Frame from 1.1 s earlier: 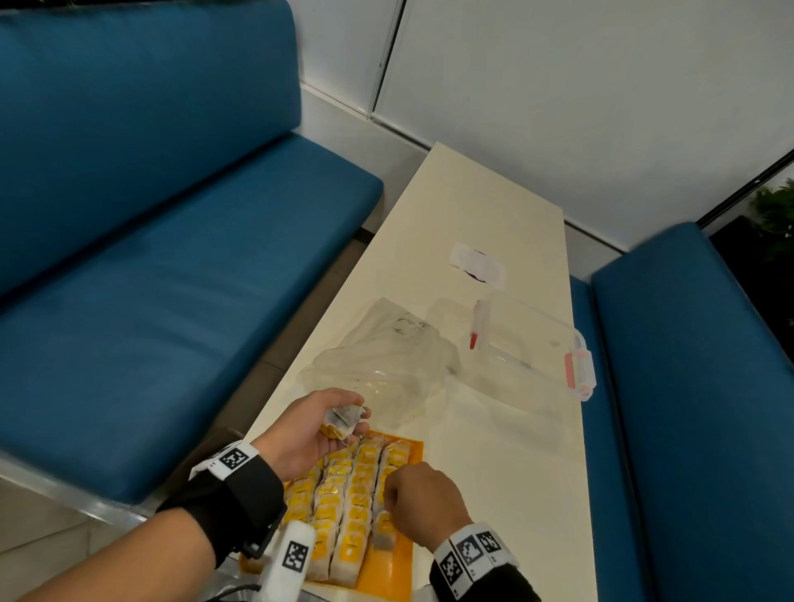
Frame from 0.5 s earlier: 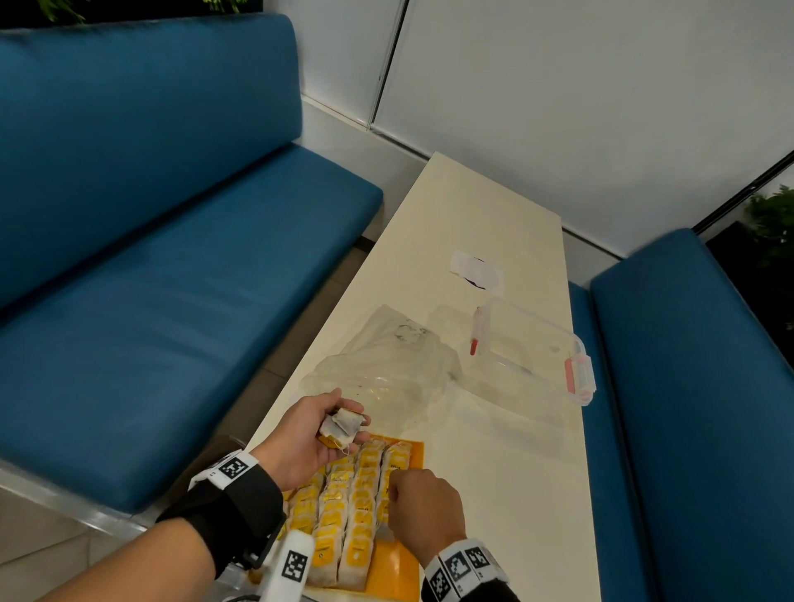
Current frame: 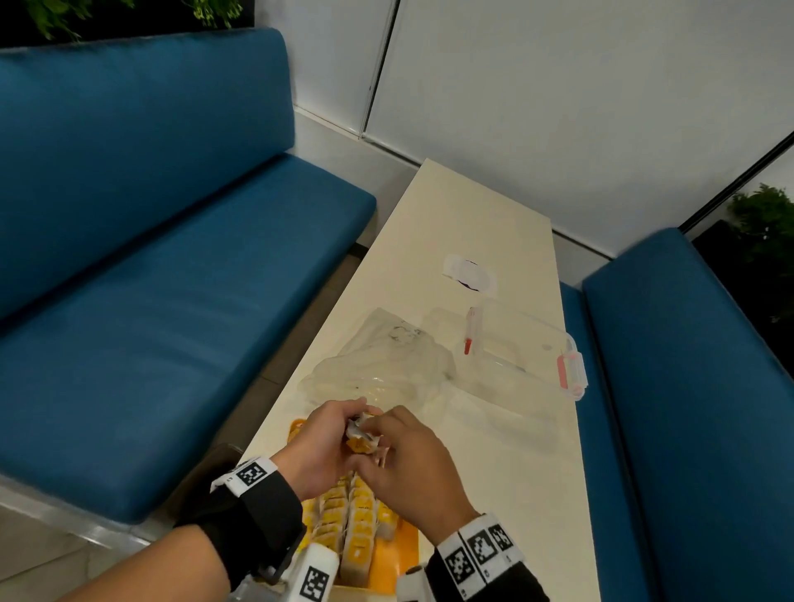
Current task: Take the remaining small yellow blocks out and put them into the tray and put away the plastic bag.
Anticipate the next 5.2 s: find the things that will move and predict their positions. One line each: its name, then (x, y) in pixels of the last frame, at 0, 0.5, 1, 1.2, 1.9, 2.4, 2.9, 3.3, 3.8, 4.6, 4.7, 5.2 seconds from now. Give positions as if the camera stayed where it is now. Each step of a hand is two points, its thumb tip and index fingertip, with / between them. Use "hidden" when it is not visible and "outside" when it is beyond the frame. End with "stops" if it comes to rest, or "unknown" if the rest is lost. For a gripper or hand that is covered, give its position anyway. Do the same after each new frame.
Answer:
small yellow and white block: (362, 439) (372, 432) (398, 447) (402, 441) (388, 574) (388, 551) (388, 528) stops
small yellow and white block: hidden (347, 443) (368, 431) (368, 438) (349, 440) (337, 441) (363, 447) (383, 435) (390, 455) (394, 440) (392, 446) (395, 569)
left hand: (366, 403)/(387, 416) (350, 431)/(373, 419) (389, 446)/(397, 420) (402, 447)/(398, 436) (345, 437)/(360, 434) (326, 434)/(360, 432) (354, 441)/(375, 408) (376, 432)/(388, 414) (366, 428)/(374, 412) (389, 436)/(388, 425) (374, 429)/(380, 417) (332, 434)/(367, 416)
right hand: (354, 456)/(353, 428) (396, 425)/(387, 425) (409, 434)/(399, 433) (413, 424)/(402, 423) (400, 544)/(393, 549) (393, 496)/(386, 496) (383, 437)/(383, 427) (392, 434)/(392, 433) (397, 444)/(394, 445) (404, 434)/(401, 436) (405, 447)/(401, 450) (413, 541)/(405, 553)

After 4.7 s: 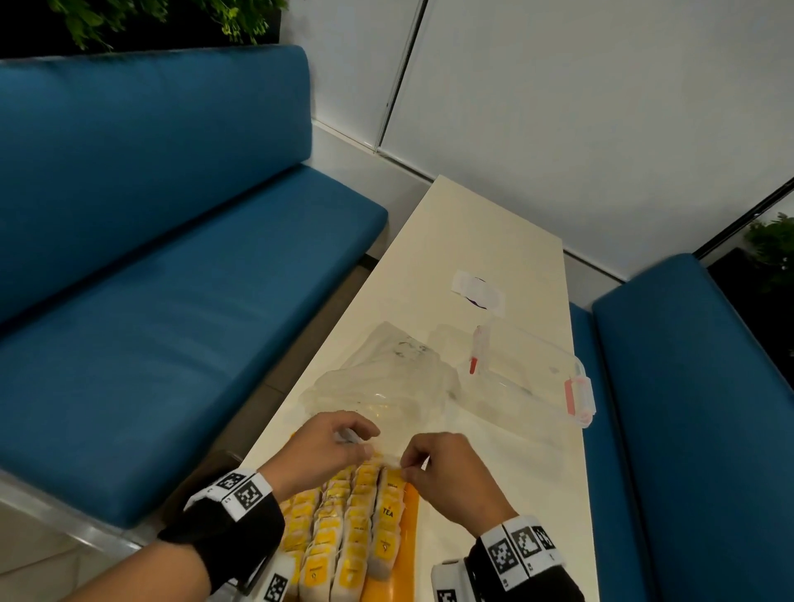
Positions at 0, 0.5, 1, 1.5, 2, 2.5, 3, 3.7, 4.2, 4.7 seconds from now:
orange tray of yellow blocks: (344, 528) (344, 528) (344, 528) (344, 528) (344, 528) (344, 528) (344, 528) (344, 528) (340, 526) (377, 532)
small yellow and white block: (391, 467) (387, 599) (379, 584) (381, 576) (381, 576) (381, 576) hidden hidden hidden hidden
small yellow and white block: (351, 437) (347, 444) (342, 448) (345, 450) (378, 462) (392, 459) (391, 583) (380, 600) (399, 601) (399, 601)
left hand: (373, 448)/(380, 435) (330, 450)/(367, 434) (331, 461)/(361, 431) (338, 461)/(372, 428) (371, 451)/(399, 436) (381, 458)/(391, 451) (314, 432)/(320, 424) (309, 433)/(316, 434) (292, 447)/(291, 435) (340, 448)/(342, 436)
right hand: (404, 468)/(400, 472) (408, 569)/(399, 581) (399, 550)/(384, 552) (410, 524)/(396, 527) (373, 471)/(365, 449) (401, 448)/(395, 445) (408, 563)/(390, 564) (400, 548)/(389, 545) (424, 505)/(436, 496) (460, 543)/(462, 528)

